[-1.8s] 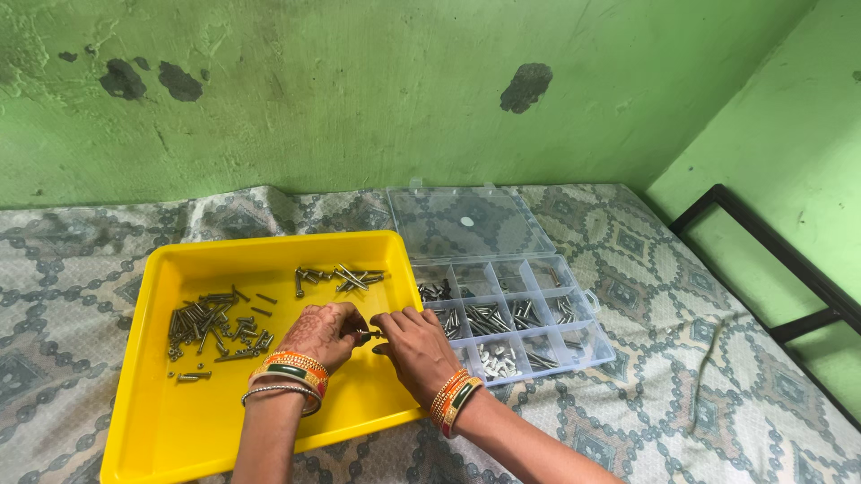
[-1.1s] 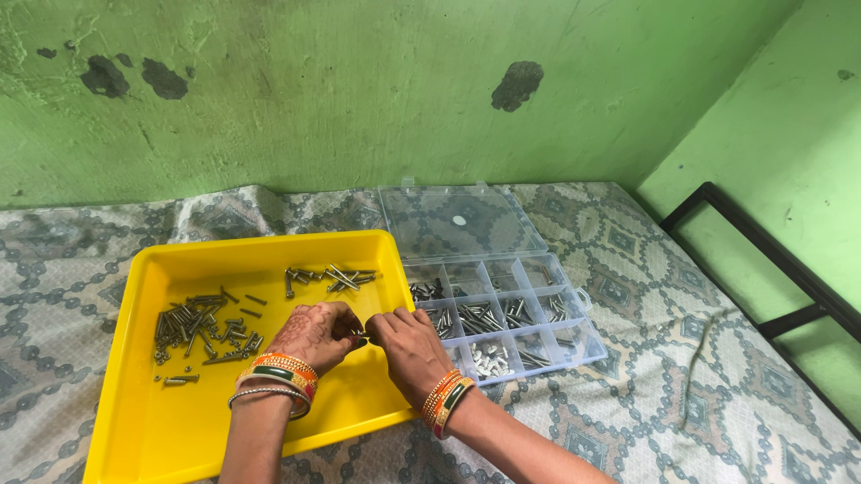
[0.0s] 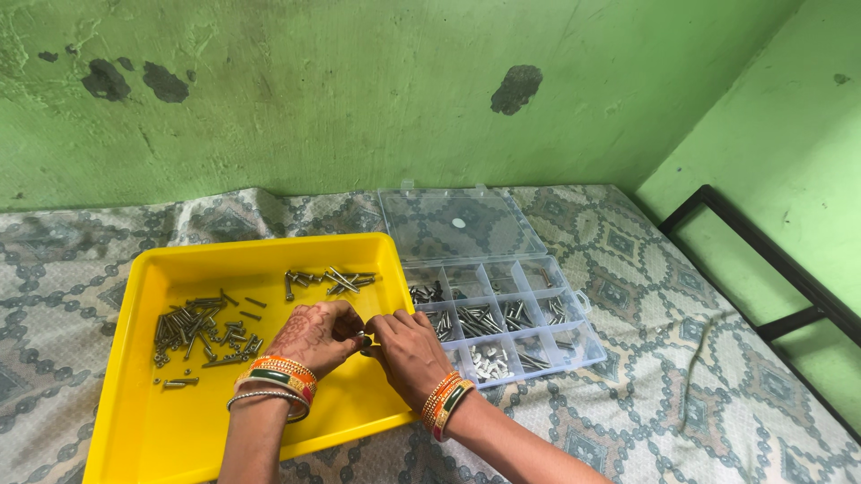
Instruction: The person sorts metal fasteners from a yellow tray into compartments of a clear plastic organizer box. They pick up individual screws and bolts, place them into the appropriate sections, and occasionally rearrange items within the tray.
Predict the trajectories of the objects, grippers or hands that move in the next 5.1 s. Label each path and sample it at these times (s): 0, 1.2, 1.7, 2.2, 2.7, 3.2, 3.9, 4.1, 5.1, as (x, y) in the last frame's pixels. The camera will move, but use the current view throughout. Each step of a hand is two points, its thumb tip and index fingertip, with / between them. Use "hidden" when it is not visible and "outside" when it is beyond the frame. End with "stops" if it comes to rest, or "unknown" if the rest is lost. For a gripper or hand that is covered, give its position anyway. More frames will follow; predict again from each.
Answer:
short steel screw: (369, 342) (543, 271) hidden hidden hidden hidden hidden hidden hidden
short steel screw: hidden (336, 328) (336, 328) (336, 328) (341, 334) (407, 303) hidden hidden hidden
left hand: (360, 342)/(357, 330) (429, 312)/(427, 288) (391, 288)/(390, 273) (283, 312)/(276, 291) (327, 346)/(316, 330) (408, 309)/(395, 302) (528, 262)/(524, 254) (508, 260)/(501, 254) (291, 296)/(262, 281)
right hand: (374, 349)/(374, 334) (544, 277)/(543, 271) (455, 290)/(446, 275) (365, 353)/(361, 335) (375, 346)/(372, 340) (383, 394)/(376, 374) (383, 390)/(394, 392) (381, 389)/(389, 386) (387, 346)/(368, 335)

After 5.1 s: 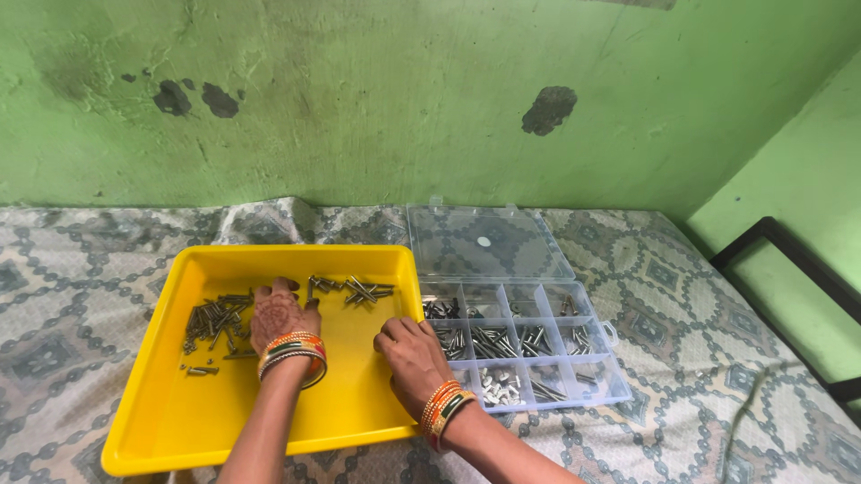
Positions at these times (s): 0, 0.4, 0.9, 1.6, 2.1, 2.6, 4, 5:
left hand: (316, 306)/(292, 289) (314, 306)/(298, 309) (467, 288)/(449, 284) (505, 281)/(503, 272) (324, 294)/(318, 284) (316, 302)/(330, 280) (545, 289)/(546, 275) (335, 296)/(325, 288)
right hand: (399, 363)/(381, 350) (398, 367)/(382, 357) (379, 352)/(379, 351) (402, 360)/(388, 363) stops

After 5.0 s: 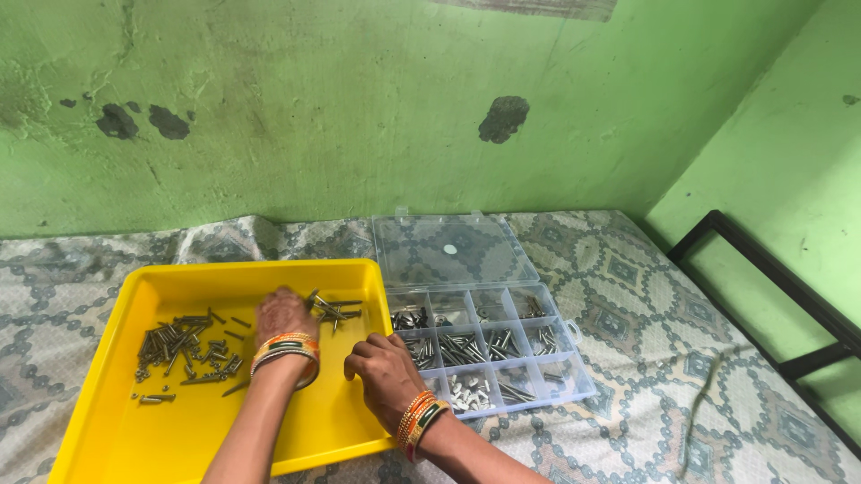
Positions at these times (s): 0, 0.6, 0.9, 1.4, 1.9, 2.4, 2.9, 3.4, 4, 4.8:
long steel screw: hidden hidden hidden hidden hidden hidden (330, 332) (330, 338) (340, 347) (400, 372)
left hand: (300, 311)/(291, 303) (530, 291)/(526, 286) (484, 279)/(478, 268) (303, 336)/(298, 319) (311, 353)/(324, 306) (311, 350)/(320, 315) (304, 348)/(306, 328) (305, 346)/(299, 326) (325, 365)/(321, 355) (366, 386)/(351, 374)
right hand: (364, 369)/(353, 376) (367, 375)/(354, 378) (367, 373)/(359, 377) (361, 370)/(348, 375) (355, 372)/(342, 374) (357, 374)/(344, 376) (362, 374)/(345, 374) (362, 376)/(346, 373) (361, 358)/(354, 338) (423, 363)/(413, 366)

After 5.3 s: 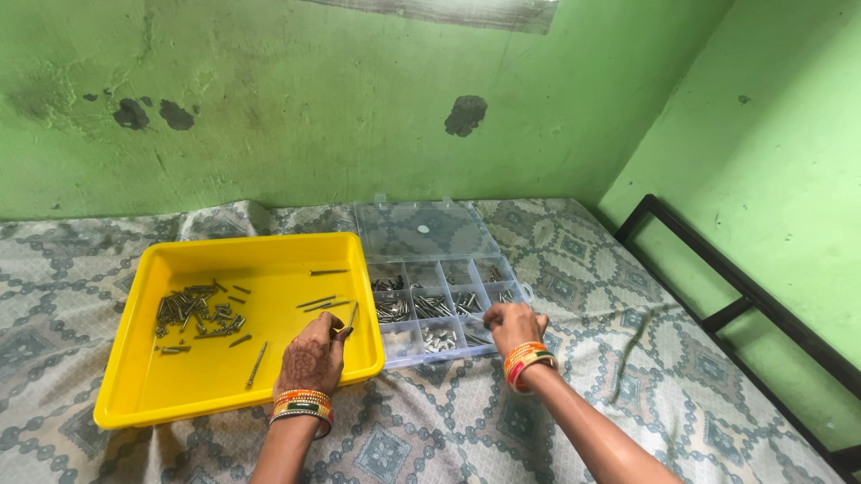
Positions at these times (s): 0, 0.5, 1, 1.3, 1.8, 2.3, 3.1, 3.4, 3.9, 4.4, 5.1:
long steel screw: (256, 366) (256, 366) (256, 366) (275, 346) (350, 304) (419, 311) hidden hidden hidden hidden hidden
long steel screw: (352, 316) (352, 316) (352, 316) (352, 316) (352, 316) (352, 316) (352, 316) (352, 316) (331, 318) (345, 322) (382, 290)
left hand: (344, 334)/(335, 328) (295, 309)/(286, 294) (272, 356)/(248, 349) (288, 364)/(273, 357) (355, 330)/(345, 319) (408, 326)/(398, 313) (311, 305)/(307, 274) (324, 332)/(330, 312) (329, 347)/(319, 313) (326, 338)/(325, 319) (367, 307)/(361, 284)
right hand: (495, 321)/(483, 320) (409, 306)/(401, 295) (342, 339)/(332, 341) (341, 341)/(329, 342) (387, 323)/(368, 289) (431, 313)/(429, 311) (398, 301)/(394, 290) (360, 320)/(350, 321) (361, 320)/(355, 322) (361, 319)/(350, 308) (407, 291)/(397, 290)

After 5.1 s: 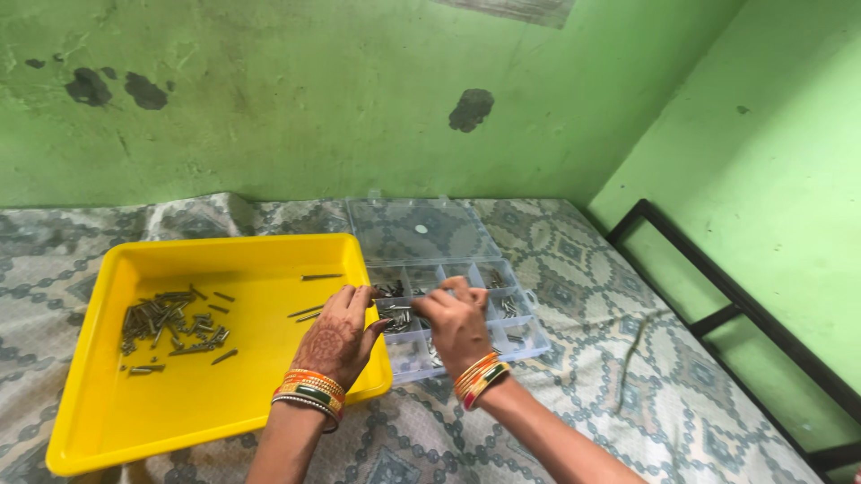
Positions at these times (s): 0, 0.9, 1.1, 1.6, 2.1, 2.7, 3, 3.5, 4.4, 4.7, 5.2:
long steel screw: (307, 311) (307, 311) (307, 311) (332, 317) (342, 341) (343, 326) (341, 339) (354, 329) hidden hidden hidden
medium steel screw: (308, 317) (308, 317) (308, 317) (308, 317) (308, 317) (308, 317) (308, 317) (311, 323) (316, 330) (352, 306) (409, 304)
left hand: (383, 326)/(375, 300) (282, 344)/(293, 301) (291, 356)/(299, 312) (321, 354)/(319, 323) (326, 357)/(313, 347) (325, 338)/(320, 332) (323, 344)/(322, 337) (337, 342)/(329, 320) (321, 342)/(306, 338) (355, 319)/(350, 313) (344, 315)/(341, 306)
right hand: (426, 307)/(414, 306) (381, 338)/(358, 329) (357, 358)/(335, 357) (361, 361)/(345, 367) (361, 363)/(345, 368) (367, 344)/(351, 306) (359, 347)/(348, 335) (375, 327)/(369, 322) (380, 313)/(375, 301) (360, 331)/(363, 304) (418, 308)/(418, 303)

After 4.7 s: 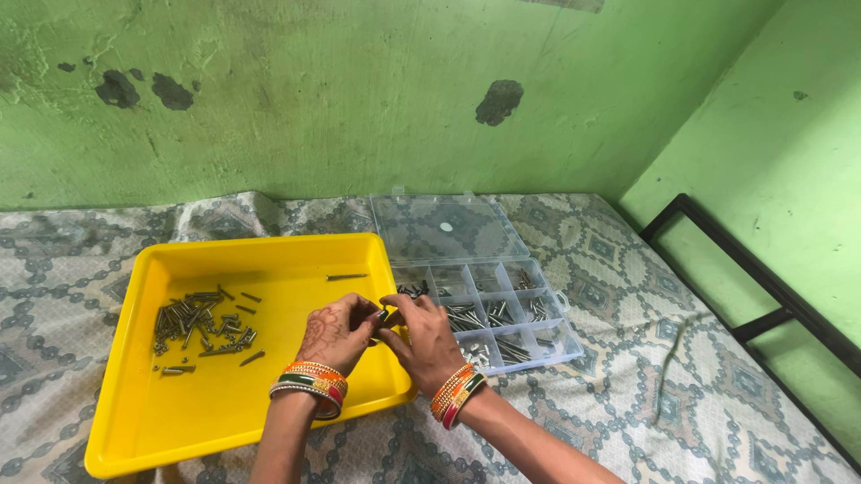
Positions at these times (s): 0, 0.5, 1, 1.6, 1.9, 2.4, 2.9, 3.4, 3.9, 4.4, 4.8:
medium steel screw: (381, 317) (438, 308) hidden hidden hidden hidden hidden hidden hidden hidden hidden
medium steel screw: (364, 333) (364, 333) (364, 333) (371, 358) (368, 351) hidden hidden hidden hidden (403, 302) hidden
left hand: (377, 317)/(372, 312) (366, 313)/(362, 305) (358, 339)/(356, 328) (351, 363)/(356, 347) (352, 364)/(350, 340) (360, 364)/(352, 344) (334, 351)/(325, 327) (320, 352)/(318, 330) (344, 350)/(333, 340) (378, 317)/(375, 300) (361, 312)/(360, 288)
right hand: (383, 330)/(385, 303) (440, 307)/(440, 301) (445, 307)/(431, 304) (424, 308)/(418, 298) (413, 314)/(408, 304) (407, 320)/(403, 310) (407, 322)/(403, 315) (409, 321)/(404, 316) (408, 323)/(401, 316) (432, 299)/(425, 297) (436, 312)/(433, 305)

